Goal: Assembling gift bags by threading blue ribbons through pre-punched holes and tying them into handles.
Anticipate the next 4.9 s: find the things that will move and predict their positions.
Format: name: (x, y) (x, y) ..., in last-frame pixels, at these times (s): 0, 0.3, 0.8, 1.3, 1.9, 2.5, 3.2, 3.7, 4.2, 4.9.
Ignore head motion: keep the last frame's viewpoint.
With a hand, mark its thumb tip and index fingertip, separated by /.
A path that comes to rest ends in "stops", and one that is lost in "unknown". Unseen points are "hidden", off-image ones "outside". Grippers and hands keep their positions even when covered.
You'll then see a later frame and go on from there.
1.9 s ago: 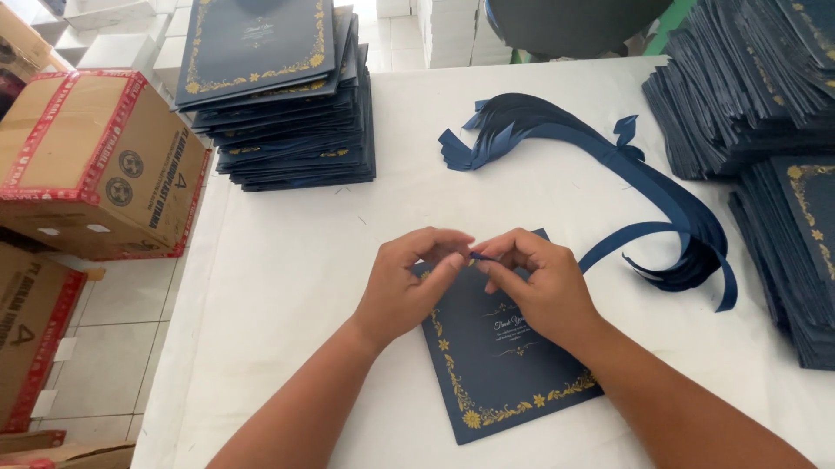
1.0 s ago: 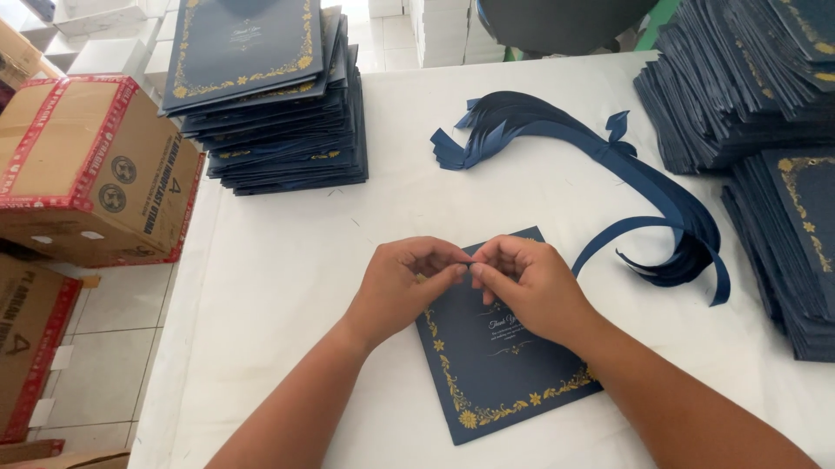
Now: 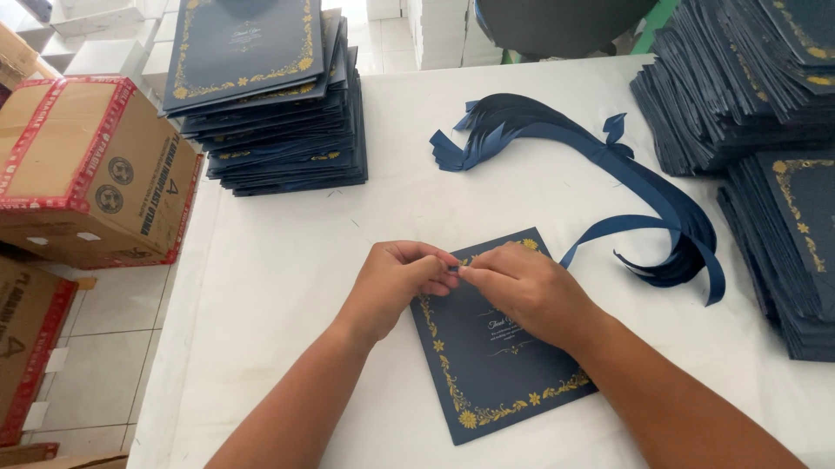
navy gift bag with gold floral border: (504, 335) (504, 335) (504, 335) (504, 335) (505, 344) (479, 375) (482, 370) (482, 377) (480, 368) (487, 367)
blue satin ribbon: (608, 225) (612, 218) (610, 217) (611, 220) (604, 217) (610, 213) (595, 218) (587, 222) stops
left hand: (447, 269)/(460, 263) (465, 271)/(464, 261) (469, 273)/(468, 262) (467, 266)/(467, 260) (461, 290)/(453, 258) (452, 293)/(452, 283) (457, 296)/(474, 282) (457, 308)/(471, 283) (457, 298)/(471, 274) (447, 286)/(467, 259)
right hand: (474, 277)/(468, 279) (471, 272)/(474, 262) (470, 265)/(470, 267) (474, 259)/(471, 260) (489, 262)/(496, 266) (474, 281)/(480, 286) (461, 288)/(471, 293) (466, 296)/(467, 300) (455, 290)/(456, 285) (474, 271)/(471, 248)

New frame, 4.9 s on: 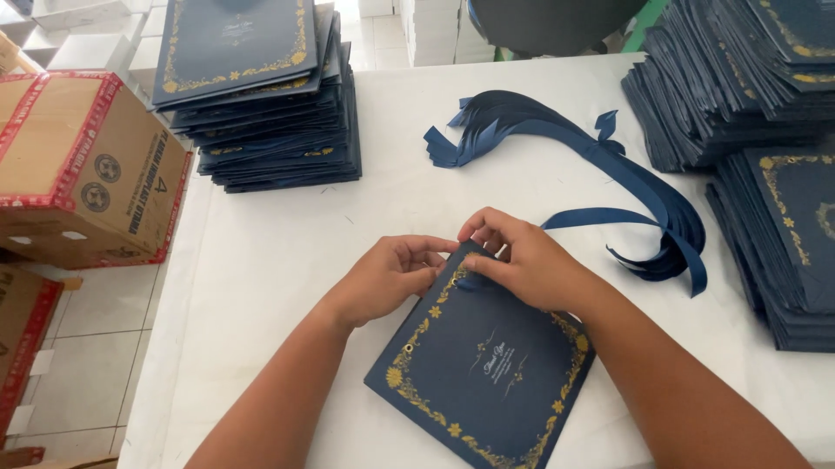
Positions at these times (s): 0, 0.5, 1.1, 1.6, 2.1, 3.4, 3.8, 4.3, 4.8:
navy gift bag with gold floral border: (483, 361) (467, 364) (471, 368) (471, 368) (476, 365) (480, 358) (482, 360) (496, 374) (500, 382)
blue satin ribbon: (581, 216) (496, 279) (500, 286) (493, 289) (519, 285) (441, 214) (417, 217) (366, 212) (440, 271)
left hand: (442, 281)/(463, 254) (387, 225)/(383, 187) (429, 274)/(449, 262) (435, 265)/(435, 265) (430, 249)/(429, 250) (495, 303)/(460, 272) (405, 209)/(432, 205) (319, 188)/(311, 187) (401, 235)/(411, 236)
right hand: (470, 266)/(466, 243) (482, 253)/(482, 231) (516, 279)/(511, 282) (508, 275)/(508, 291) (512, 289)/(509, 283) (459, 249)/(456, 217) (497, 230)/(486, 242) (469, 285)/(468, 274) (471, 263)/(447, 257)

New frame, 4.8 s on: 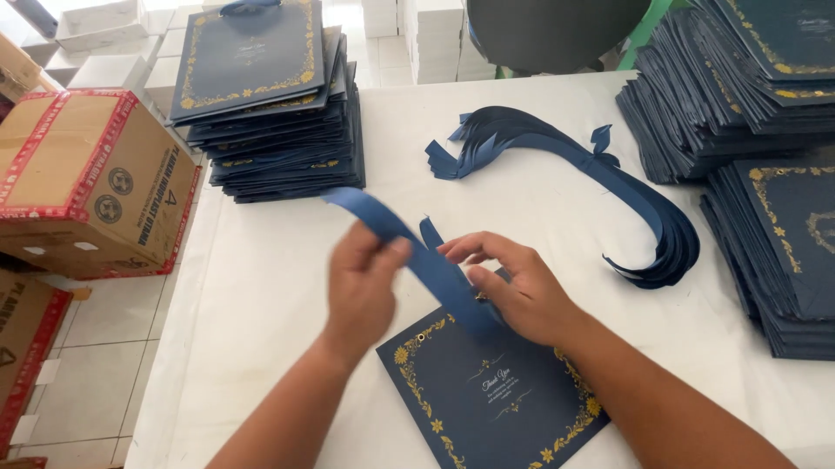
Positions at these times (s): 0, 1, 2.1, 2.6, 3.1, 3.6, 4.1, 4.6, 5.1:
blue satin ribbon: (437, 274) (501, 370) (475, 350) (483, 366) (487, 363) (483, 357) (477, 359) (481, 362) (486, 401)
left hand: (400, 240)/(409, 240) (478, 288)/(480, 278) (468, 263)/(462, 255) (468, 274)/(469, 259) (471, 279)/(470, 266) (465, 269)/(467, 267) (465, 266)/(460, 267) (444, 274)/(439, 276) (413, 329)/(411, 323)
right hand: (465, 265)/(444, 261) (461, 296)/(480, 283) (464, 277)/(469, 265) (475, 271)/(471, 277) (468, 280)/(469, 281) (465, 277)/(469, 276) (458, 272)/(460, 262) (455, 299)/(456, 295) (441, 340)/(447, 345)

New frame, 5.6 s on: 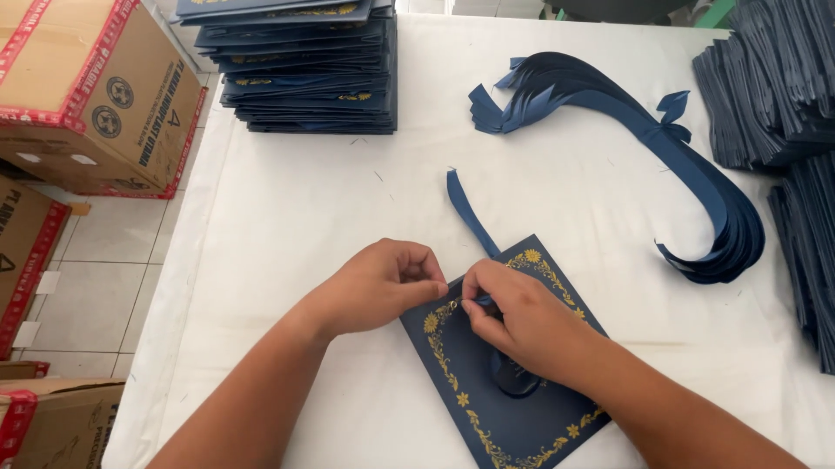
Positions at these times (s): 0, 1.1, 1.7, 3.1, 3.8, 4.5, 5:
navy gift bag with gold floral border: (511, 357) (523, 352) (526, 352) stops
blue satin ribbon: (514, 379) (557, 382) (487, 306) (485, 313) (484, 318) (505, 269) (487, 314)
left hand: (443, 293)/(443, 297) (450, 300)/(464, 299) (451, 310)/(463, 300) (454, 309)/(459, 319) (446, 310)/(460, 316) (447, 310)/(458, 316) (442, 306)/(451, 317)
right hand: (465, 303)/(474, 305) (477, 303)/(484, 306) (468, 301)/(480, 306) (481, 313)/(486, 321) (472, 313)/(479, 322) (466, 317)/(477, 326) (462, 324)/(477, 308)

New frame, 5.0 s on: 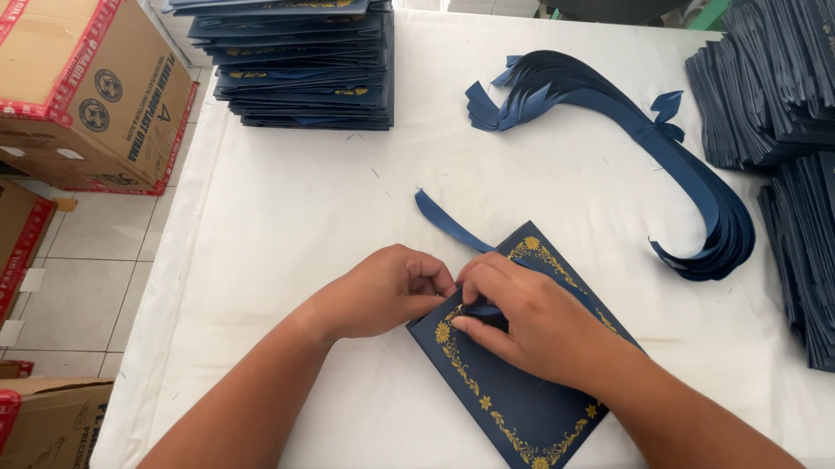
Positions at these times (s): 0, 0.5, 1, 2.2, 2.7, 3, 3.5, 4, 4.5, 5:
navy gift bag with gold floral border: (527, 352) (501, 393) (507, 387) (489, 383) (486, 381) (488, 385) (488, 380) (498, 386) stops
blue satin ribbon: (485, 310) (481, 352) (495, 363) (467, 307) (461, 303) (464, 304) (461, 297) (468, 300) stops
left hand: (439, 302)/(449, 313) (383, 206)/(372, 183) (423, 276)/(406, 286) (403, 260)/(388, 273) (399, 250)/(387, 256) (417, 207)/(395, 209) (413, 184)/(407, 177) (465, 183)/(471, 179) (481, 179)/(482, 179) (457, 180)/(470, 174)
right hand: (460, 321)/(475, 304) (477, 297)/(450, 267) (489, 266)/(503, 277) (488, 241)/(493, 248) (492, 217)/(497, 227) (473, 229)/(478, 184) (499, 166)/(495, 169) (472, 181)/(471, 197) (470, 180)/(476, 172) (472, 189)/(474, 197)

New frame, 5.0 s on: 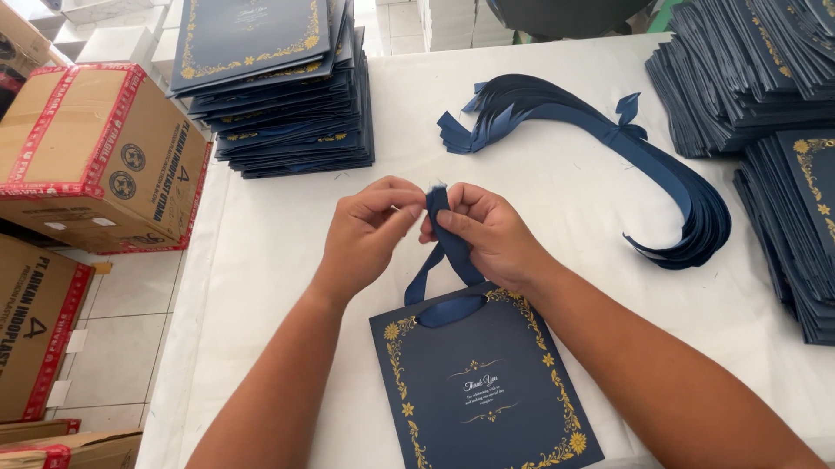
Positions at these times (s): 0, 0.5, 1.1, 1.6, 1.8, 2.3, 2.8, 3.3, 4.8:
navy gift bag with gold floral border: (479, 388) (479, 388) (479, 388) (479, 388) (479, 388) (479, 388) (479, 388) (474, 380) (465, 311)
blue satin ribbon: (450, 311) (450, 310) (446, 310) (447, 310) (448, 310) (449, 311) (449, 311) (444, 304) (422, 222)
left hand: (421, 204)/(433, 197) (450, 244)/(451, 227) (429, 197)/(427, 196) (425, 194)/(422, 187) (428, 195)/(425, 188) (430, 204)/(426, 197) (435, 208)/(425, 205) (403, 180)/(390, 190) (408, 226)/(383, 141)
right hand: (437, 210)/(441, 217) (433, 236)/(441, 238) (423, 225)/(435, 217) (433, 217)/(446, 206) (431, 220)/(440, 211) (427, 219)/(429, 213) (432, 217)/(428, 211) (428, 219)/(435, 203) (429, 221)/(434, 227)

